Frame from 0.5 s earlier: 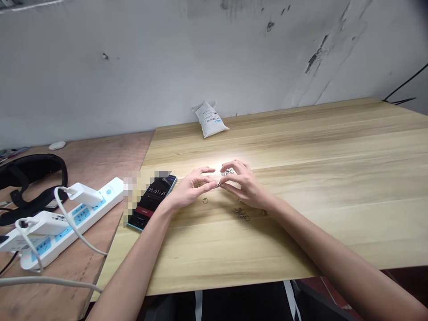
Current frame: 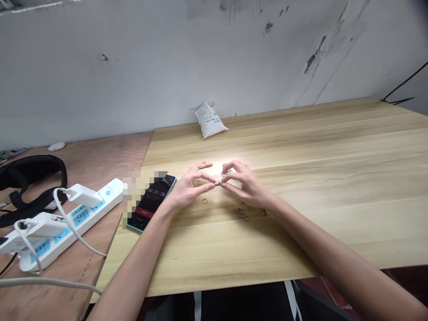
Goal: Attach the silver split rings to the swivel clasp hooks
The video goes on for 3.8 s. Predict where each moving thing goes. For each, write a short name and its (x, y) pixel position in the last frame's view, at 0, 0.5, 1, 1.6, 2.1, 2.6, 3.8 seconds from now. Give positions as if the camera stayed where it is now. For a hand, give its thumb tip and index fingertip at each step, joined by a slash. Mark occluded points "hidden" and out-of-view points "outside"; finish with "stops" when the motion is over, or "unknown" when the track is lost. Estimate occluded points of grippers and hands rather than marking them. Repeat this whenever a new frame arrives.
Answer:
silver swivel clasp hook: hidden (241, 200) (241, 200) (241, 200) (240, 201) (231, 194) (222, 187)
silver split ring: hidden hidden hidden hidden (192, 165) (194, 170) (214, 178)
left hand: (215, 185)/(216, 184) (215, 180)/(215, 179) (212, 178)/(213, 179) (200, 184)/(200, 183) (192, 177)/(196, 171) (195, 172)/(196, 175) (213, 183)/(217, 177)
right hand: (222, 184)/(221, 186) (224, 178)/(223, 181) (225, 178)/(224, 182) (233, 174)/(229, 175) (244, 200)/(249, 208) (237, 191)/(238, 198) (227, 192)/(225, 192)

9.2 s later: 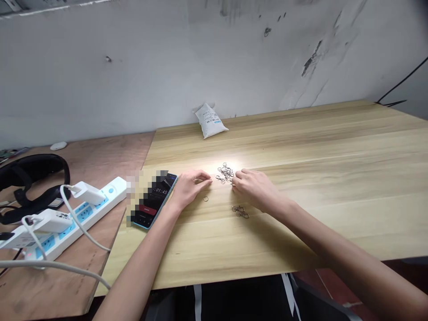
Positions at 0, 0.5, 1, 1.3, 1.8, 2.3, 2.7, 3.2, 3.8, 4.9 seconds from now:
silver swivel clasp hook: (233, 185) (228, 187) (234, 192) (231, 191) (230, 185) (220, 179) (221, 183) (222, 180) stops
left hand: (212, 181)/(212, 180) (212, 179)/(213, 179) (212, 180)/(214, 181) (212, 180)/(214, 181) (212, 182)/(215, 183) (213, 184)/(214, 185) (215, 183)/(215, 185) (218, 184)/(217, 186) (220, 183)/(220, 183) (215, 180)/(215, 183)
right hand: (238, 184)/(241, 190) (233, 183)/(237, 189) (235, 187)/(244, 192) (234, 189)/(240, 196) (238, 189)/(236, 195) (225, 179)/(220, 182) (225, 183)/(223, 185) (223, 180)/(223, 176) (219, 182)/(216, 179) (221, 181)/(218, 186)

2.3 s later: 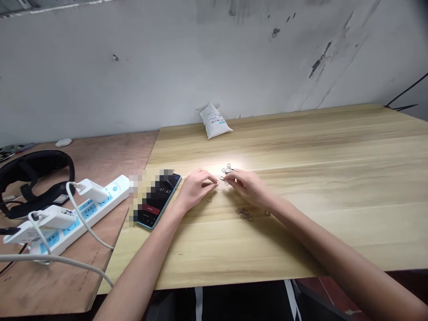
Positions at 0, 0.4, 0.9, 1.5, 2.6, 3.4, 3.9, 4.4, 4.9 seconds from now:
silver swivel clasp hook: (267, 212) (267, 212) (267, 212) (267, 212) (267, 212) (267, 212) (259, 205) (227, 178) (224, 182)
silver split ring: (209, 199) (209, 199) hidden hidden hidden (213, 194) (219, 188) (216, 185) (217, 185)
left hand: (217, 184)/(218, 185) (219, 184)/(219, 185) (222, 185)/(220, 187) (225, 184)/(224, 184) (219, 181)/(219, 184) (215, 194)/(214, 196) (217, 189)/(220, 191) (217, 186)/(215, 187) (215, 184)/(213, 187)
right hand: (229, 180)/(224, 182) (229, 184)/(227, 186) (227, 181)/(227, 176) (223, 183)/(219, 180) (225, 182)/(222, 186) (269, 213)/(277, 219) (271, 207)/(265, 214) (227, 179)/(229, 181) (227, 182)/(227, 184)

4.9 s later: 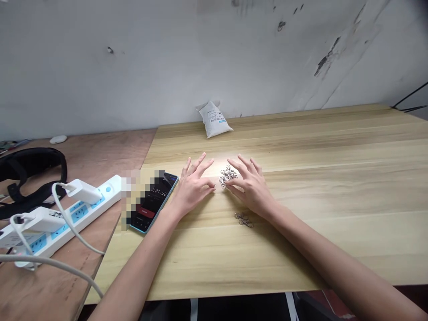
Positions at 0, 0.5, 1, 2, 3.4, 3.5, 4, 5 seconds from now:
silver split ring: (215, 188) (217, 189) (218, 191) (218, 180) (218, 184) hidden hidden hidden
silver split ring: hidden hidden hidden hidden hidden hidden (194, 197) (217, 193)
left hand: (214, 187)/(211, 190) (217, 189)/(214, 193) (218, 190)/(214, 191) (217, 180)/(217, 182) (217, 185)/(216, 188) (215, 182)/(215, 185) (196, 199)/(192, 195) (214, 192)/(216, 195)
right hand: (226, 185)/(226, 187) (223, 187)/(224, 190) (225, 188)/(223, 192) (232, 181)/(222, 180) (232, 183)/(225, 184) (233, 181)/(227, 183) (233, 189)/(232, 191) (227, 197)/(224, 196)

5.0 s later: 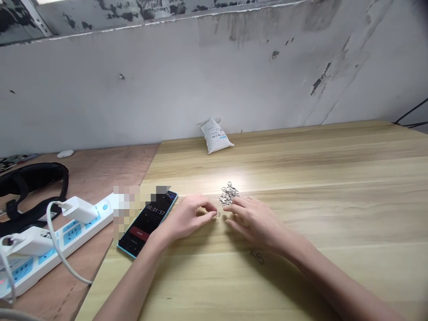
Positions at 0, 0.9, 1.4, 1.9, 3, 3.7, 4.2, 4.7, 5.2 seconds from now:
silver swivel clasp hook: (245, 244) (245, 244) (231, 222) (232, 222) (220, 204) (222, 205) (227, 202) hidden hidden
silver split ring: (218, 214) (221, 211) (216, 210) (217, 210) (218, 205) (218, 206) (222, 203) hidden hidden
silver swivel clasp hook: (257, 258) (257, 258) (257, 258) (257, 258) (257, 258) (257, 258) (257, 258) (252, 255) (228, 227)
silver split ring: hidden hidden hidden hidden hidden hidden hidden (248, 228) (233, 219)
left hand: (215, 213)/(217, 216) (218, 213)/(220, 217) (215, 210)/(215, 214) (216, 210)/(216, 215) (221, 204)/(219, 203) (214, 202)/(214, 209) (223, 206)/(224, 196) (252, 246)/(253, 248) (228, 221)/(231, 223)
right hand: (229, 218)/(226, 217) (228, 210)/(227, 215) (235, 218)/(237, 223) (237, 220)/(239, 227) (230, 209)/(220, 203) (231, 206)/(229, 210) (235, 196)/(230, 195) (253, 227)/(253, 229) (239, 219)/(235, 224)

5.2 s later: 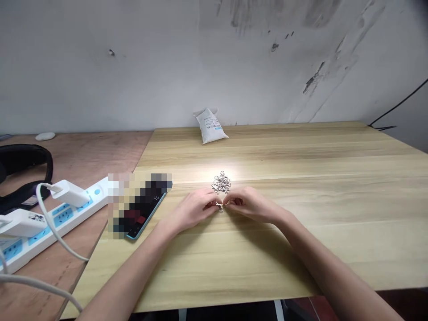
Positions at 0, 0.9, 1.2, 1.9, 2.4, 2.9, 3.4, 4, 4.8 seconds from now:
silver swivel clasp hook: (220, 207) (219, 197) (219, 194) (221, 189) (218, 189) (219, 189) (219, 192) (219, 187) hidden
silver split ring: (223, 204) (230, 184) (237, 174) (223, 187) (220, 188) (220, 187) (221, 190) (225, 184) hidden
left hand: (219, 205)/(222, 207) (219, 201)/(221, 201) (239, 208)/(237, 205) (222, 189)/(223, 188) (219, 187)/(219, 188) (220, 189)/(223, 191) (220, 190)/(220, 193) (214, 187)/(216, 188) (217, 189)/(218, 190)
right hand: (229, 204)/(225, 208) (231, 187)/(229, 190) (239, 177)/(238, 178) (224, 189)/(224, 190) (220, 190)/(218, 190) (220, 189)/(218, 191) (221, 193)/(219, 196) (227, 184)/(227, 186) (228, 184)/(224, 181)

